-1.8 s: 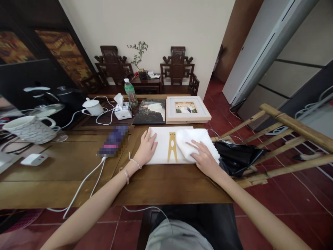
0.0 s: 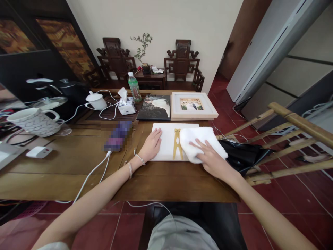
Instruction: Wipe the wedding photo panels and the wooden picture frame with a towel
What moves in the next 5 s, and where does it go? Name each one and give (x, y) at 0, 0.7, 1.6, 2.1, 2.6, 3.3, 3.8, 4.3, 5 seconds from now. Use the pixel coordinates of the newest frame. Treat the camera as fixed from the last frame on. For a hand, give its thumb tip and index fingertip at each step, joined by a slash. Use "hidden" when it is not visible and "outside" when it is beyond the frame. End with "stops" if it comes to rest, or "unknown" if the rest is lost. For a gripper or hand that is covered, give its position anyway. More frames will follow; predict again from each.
white towel: (202, 144) (189, 128) (184, 131) (185, 155) (179, 131) (179, 133) (172, 146) (180, 129) (197, 127)
left hand: (161, 139)/(164, 131) (161, 139)/(164, 132) (161, 140)/(163, 132) (161, 140)/(164, 132) (160, 139)/(164, 132) (160, 139)/(164, 131) (149, 129)/(154, 123) (161, 139)/(163, 132) (160, 140)/(164, 133)
right hand: (209, 161)/(195, 162) (190, 141)/(178, 136) (182, 143)/(171, 139) (178, 171)/(171, 171) (175, 145)/(167, 141) (175, 147)/(167, 143) (169, 161)/(161, 162) (180, 138)/(171, 137) (204, 128)/(195, 128)

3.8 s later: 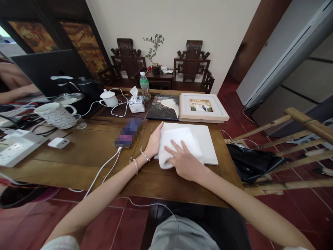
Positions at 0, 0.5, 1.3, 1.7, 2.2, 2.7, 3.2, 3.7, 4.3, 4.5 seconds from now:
white towel: (180, 147) (189, 130) (206, 129) (210, 149) (208, 133) (214, 151) (209, 138) (213, 153) (211, 145) (218, 161)
left hand: (158, 128)/(163, 123) (169, 138)/(172, 132) stops
right hand: (177, 162)/(168, 161) (189, 139)/(179, 137) (214, 131)/(205, 130) (225, 161)/(215, 163) (212, 145)/(203, 145) (225, 166)/(218, 169) (214, 151)/(211, 155) (227, 169)/(215, 163) (216, 162)/(213, 167) (227, 180)/(220, 185)

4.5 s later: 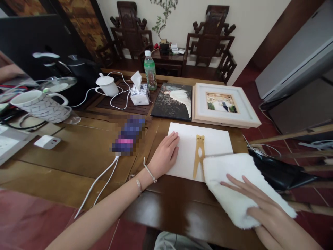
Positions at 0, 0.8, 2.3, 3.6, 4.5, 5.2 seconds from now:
white towel: (242, 187) (234, 169) (208, 152) (204, 146) (206, 142) (200, 165)
left hand: (177, 148)/(183, 138) (178, 147)/(182, 139) (178, 149)/(181, 136) (178, 148)/(181, 137) (177, 149)/(181, 137) (175, 143)/(177, 132)
right hand: (257, 220)/(245, 225) (227, 191)/(217, 187) (199, 172)/(188, 163) (200, 165)/(188, 156) (199, 160)/(189, 151) (196, 185)/(185, 180)

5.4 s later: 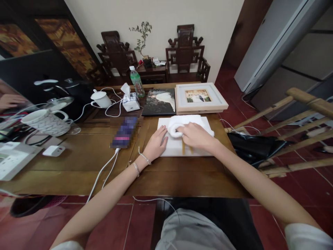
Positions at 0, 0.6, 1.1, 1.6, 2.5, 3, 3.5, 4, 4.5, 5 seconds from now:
white towel: (187, 126) (184, 115) (211, 141) (207, 129) (204, 122) (214, 140) (201, 122) (193, 147) (186, 123) (191, 151)
right hand: (185, 134)/(179, 135) (181, 113)/(178, 117) (225, 152)/(214, 154) (209, 143)/(199, 142) (204, 131)/(197, 131) (218, 154)/(210, 157) (201, 130)/(193, 131) (187, 170)/(180, 166) (182, 134)/(173, 131) (184, 173)/(177, 169)

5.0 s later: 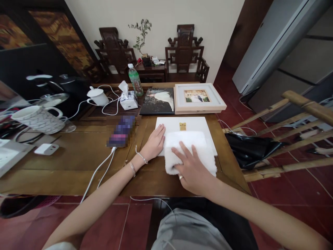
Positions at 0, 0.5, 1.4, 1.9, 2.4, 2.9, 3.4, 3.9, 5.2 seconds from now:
white towel: (189, 151) (183, 123) (180, 119) (186, 116) (216, 143) (201, 120) (211, 138) (203, 126) (206, 127)
right hand: (181, 173)/(175, 169) (173, 137)/(168, 132) (172, 123)/(168, 124) (183, 112)/(180, 114) (220, 155)/(213, 159) (205, 125)/(202, 129) (216, 149)/(211, 153) (209, 135)/(205, 138) (205, 139)/(199, 139)

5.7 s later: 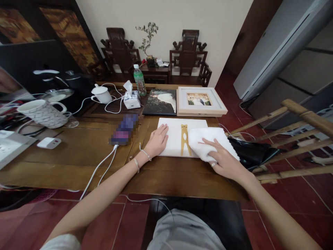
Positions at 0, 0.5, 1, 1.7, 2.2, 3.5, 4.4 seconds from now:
white towel: (210, 144) (208, 139) (201, 132) (193, 151) (187, 128) (187, 143) (190, 119)
left hand: (167, 136)/(170, 128) (168, 136)/(170, 128) (168, 136)/(169, 128) (167, 137)/(169, 128) (167, 137)/(169, 128) (165, 129)/(167, 123) (169, 138)/(169, 130)
right hand: (213, 161)/(207, 162) (209, 158)/(204, 159) (199, 146)/(192, 140) (192, 171)/(181, 169) (185, 142)/(175, 139) (186, 160)/(176, 158) (191, 116)/(183, 118)

